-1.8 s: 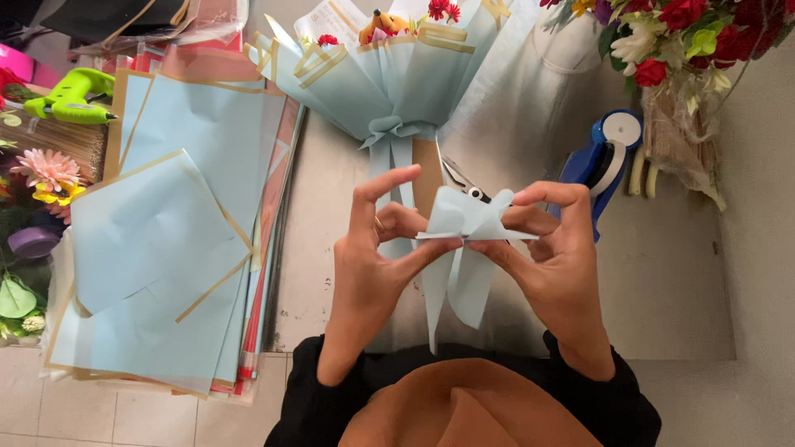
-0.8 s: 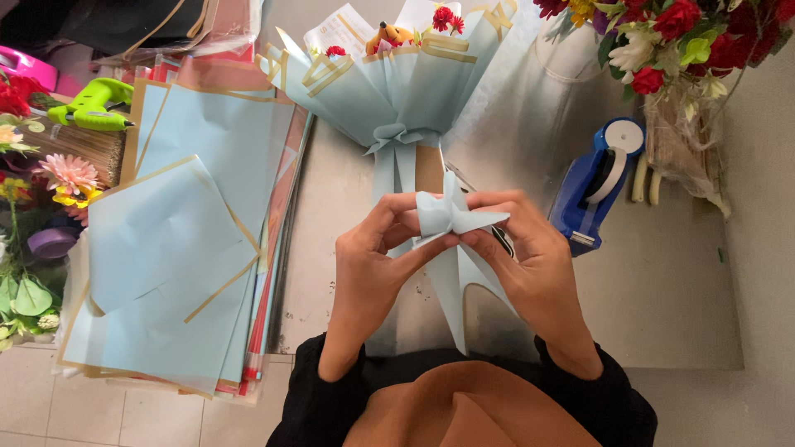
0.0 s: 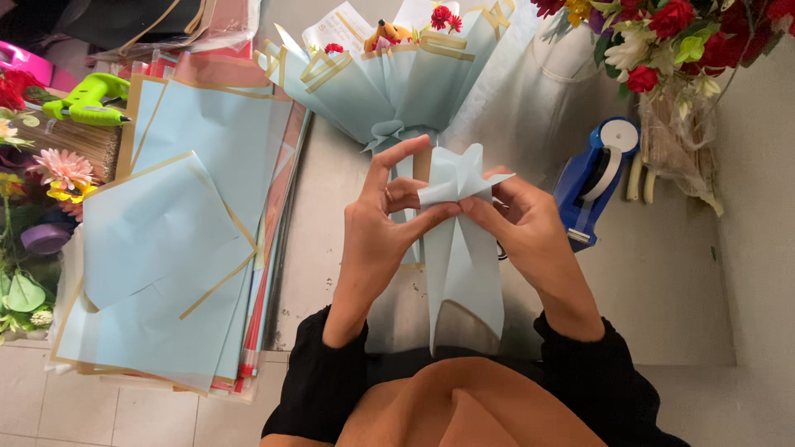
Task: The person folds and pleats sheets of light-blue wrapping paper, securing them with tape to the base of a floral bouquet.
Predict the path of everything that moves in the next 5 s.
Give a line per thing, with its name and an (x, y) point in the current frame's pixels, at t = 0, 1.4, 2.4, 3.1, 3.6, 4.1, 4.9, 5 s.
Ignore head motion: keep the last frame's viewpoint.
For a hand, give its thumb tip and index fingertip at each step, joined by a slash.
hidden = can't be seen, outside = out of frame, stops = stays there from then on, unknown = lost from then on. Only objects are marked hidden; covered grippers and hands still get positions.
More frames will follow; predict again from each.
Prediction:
pleated light-blue wrapping paper sheet with gold edge: (460, 238) (370, 194) (445, 235) (451, 243) (439, 226) (444, 222) (473, 233) (480, 234)
left hand: (457, 205)/(424, 147) (308, 146)/(283, 148) (443, 213)/(406, 166) (452, 221)/(411, 156) (436, 201)/(405, 161) (441, 195)/(412, 158) (468, 199)/(440, 152) (479, 201)/(450, 147)
right hand: (467, 199)/(464, 200) (476, 279)/(513, 263) (458, 209)/(462, 207) (466, 210)/(460, 194) (592, 239)/(585, 230) (587, 246)/(580, 249) (553, 279)/(550, 273) (547, 269)/(545, 261)

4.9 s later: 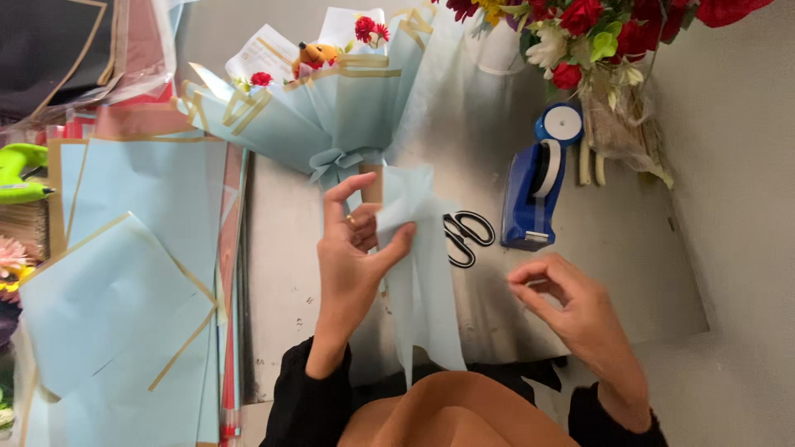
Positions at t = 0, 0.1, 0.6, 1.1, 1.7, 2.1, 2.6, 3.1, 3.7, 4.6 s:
pleated light-blue wrapping paper sheet with gold edge: (422, 263) (428, 265) (425, 285) (426, 292) (442, 289) (440, 266) (384, 228) (383, 216) stops
left hand: (411, 229)/(374, 185) (421, 231)/(382, 179) (420, 248)/(370, 174) (423, 249)/(367, 174) (444, 259)/(395, 183) (426, 226)/(404, 189) (357, 183)/(340, 169) (361, 178)/(360, 178) (359, 190)/(352, 179) (360, 185)/(354, 173)
right hand: (514, 289)/(510, 284) (500, 291)/(498, 282) (439, 253)/(452, 239) (444, 248)/(456, 243) (448, 246)/(496, 228) (440, 214)/(448, 201) (366, 176)/(377, 175) (367, 160)/(376, 155) (366, 159)/(372, 151) (377, 154)/(382, 142)

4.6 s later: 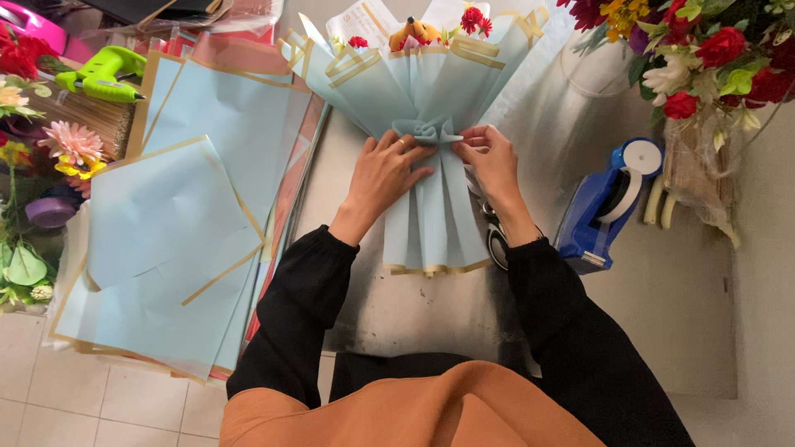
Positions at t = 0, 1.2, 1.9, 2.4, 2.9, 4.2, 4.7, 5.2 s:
left hand: (434, 169)/(430, 156) (440, 169)/(439, 150) (439, 161)/(436, 148) (443, 161)/(440, 148) (442, 170)/(438, 143) (438, 168)/(438, 143) (441, 156)/(434, 146) (436, 156)/(444, 138)
right hand: (454, 144)/(461, 134) (456, 146)/(461, 140) (458, 138)/(472, 131) (427, 267)/(439, 275) (435, 279)/(455, 277) (471, 158)/(485, 145) (457, 136)/(459, 135) (453, 136)/(457, 136)

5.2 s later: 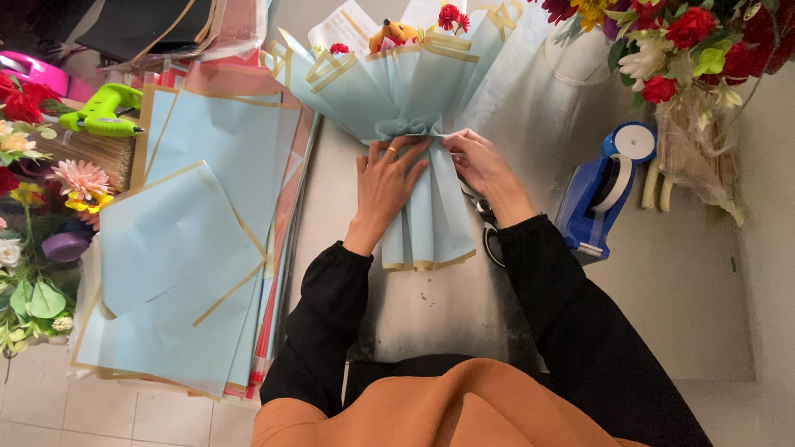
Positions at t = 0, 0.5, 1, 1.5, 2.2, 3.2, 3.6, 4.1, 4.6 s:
right hand: (443, 140)/(448, 139) (446, 142)/(447, 137) (444, 139)/(447, 137) (612, 242)/(617, 237) (596, 262)/(592, 272) (479, 160)/(498, 105) (446, 143)/(463, 102) (441, 138)/(457, 100) (444, 138)/(465, 110)

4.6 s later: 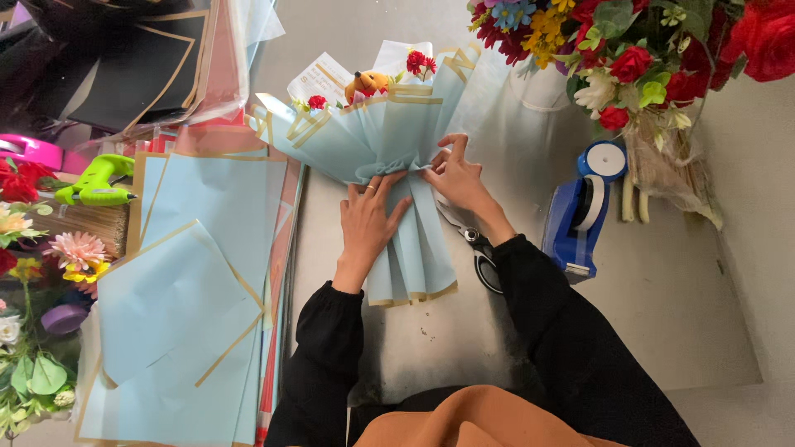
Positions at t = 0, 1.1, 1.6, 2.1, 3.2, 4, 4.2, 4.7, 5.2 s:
left hand: (409, 199)/(404, 172) (398, 197)/(393, 186) (400, 199)/(394, 187) (399, 200)/(392, 189) (393, 200)/(386, 186) (395, 201)/(391, 187) stops
right hand: (424, 171)/(440, 143) (428, 173)/(440, 152) (426, 175)/(439, 159) (423, 179)/(434, 166) (410, 158)/(414, 147) (522, 216)/(528, 206) (590, 252)/(590, 243) (583, 258)/(582, 255) (568, 286)/(571, 290)

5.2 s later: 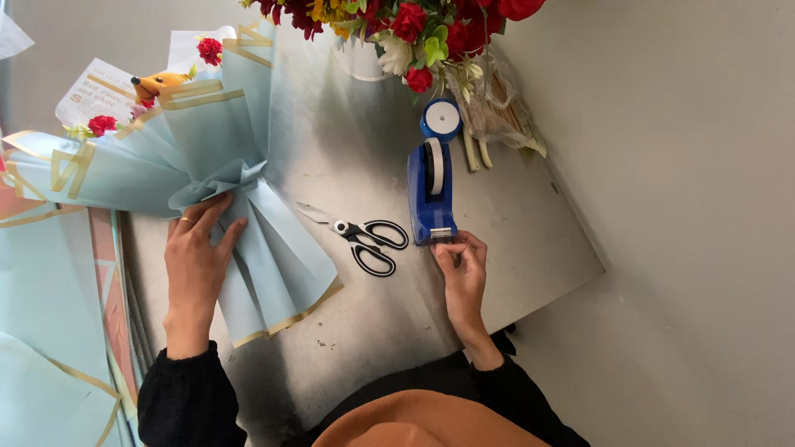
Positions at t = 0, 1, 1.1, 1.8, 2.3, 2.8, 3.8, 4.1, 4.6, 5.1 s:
left hand: (242, 218)/(230, 200) (241, 224)/(227, 205) (240, 224)/(226, 205) (241, 221)/(230, 204) (239, 221)/(220, 210) (240, 221)/(223, 204) (225, 209)/(225, 201) (193, 236)/(190, 224) (235, 301)/(235, 277) (292, 335)/(263, 339)
right hand: (439, 248)/(443, 251) (231, 205)/(218, 177) (232, 200)/(221, 173) (236, 185)/(220, 166) (243, 178)/(230, 140) (242, 179)/(234, 136) (252, 202)/(239, 194) (274, 185)/(266, 175) (292, 395)/(269, 360) (296, 339)/(296, 314)

